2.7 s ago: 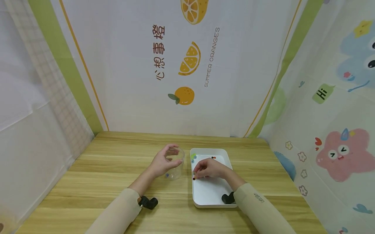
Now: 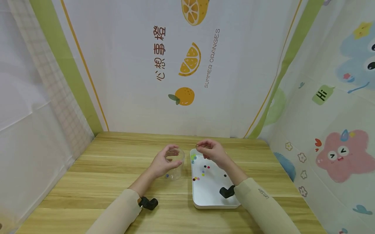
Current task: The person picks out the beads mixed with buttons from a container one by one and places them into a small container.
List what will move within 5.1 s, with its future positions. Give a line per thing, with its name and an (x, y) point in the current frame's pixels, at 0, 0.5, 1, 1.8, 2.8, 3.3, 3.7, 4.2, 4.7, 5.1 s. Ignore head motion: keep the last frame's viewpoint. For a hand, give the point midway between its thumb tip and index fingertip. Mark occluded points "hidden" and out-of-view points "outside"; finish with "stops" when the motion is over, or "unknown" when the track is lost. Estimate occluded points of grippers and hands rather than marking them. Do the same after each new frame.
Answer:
small pale bead: (197, 146) (191, 145) (186, 145) (179, 148) hidden hidden hidden hidden hidden hidden
right hand: (194, 148) (189, 147) (183, 147) (176, 149) (176, 147) (183, 144) (192, 143) (201, 143) (208, 145) (208, 148)

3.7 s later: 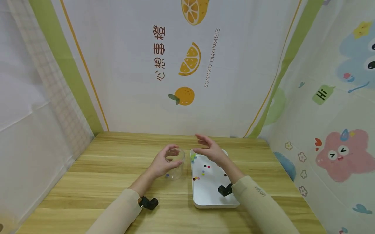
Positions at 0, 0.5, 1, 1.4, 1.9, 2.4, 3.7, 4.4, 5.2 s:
right hand: (192, 143) (201, 143) (208, 145) (208, 148) (201, 150) (195, 151) (191, 159) (191, 162) (191, 162)

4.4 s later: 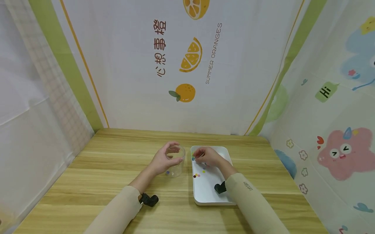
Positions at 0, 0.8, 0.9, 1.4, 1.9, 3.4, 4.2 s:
light blue bead: (193, 159) (193, 159) (193, 159) (193, 159) (194, 159) (204, 145) (206, 136)
right hand: (192, 159) (191, 159) (191, 160) (191, 161) (192, 160) (201, 147) (203, 138)

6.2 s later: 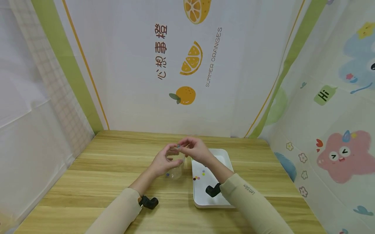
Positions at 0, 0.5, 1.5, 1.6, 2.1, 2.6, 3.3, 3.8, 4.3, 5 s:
right hand: (175, 148) (174, 150) (179, 142) (180, 141) (186, 140) (196, 139) (207, 138) (205, 143) (199, 149) (195, 155)

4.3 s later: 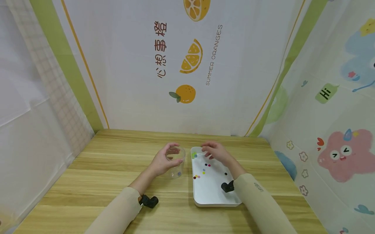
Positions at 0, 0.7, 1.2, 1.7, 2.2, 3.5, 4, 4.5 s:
right hand: (199, 147) (195, 154) (194, 156) (193, 156) (193, 157) (194, 157) (195, 155) (198, 154)

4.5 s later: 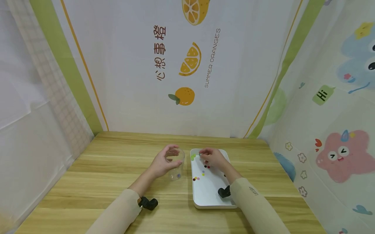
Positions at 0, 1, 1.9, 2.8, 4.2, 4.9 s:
light blue bead: (200, 154) (205, 149) (201, 146) (193, 143) (178, 146) (176, 148)
right hand: (197, 156) (202, 150) (198, 147) (190, 144) (174, 147) (173, 149)

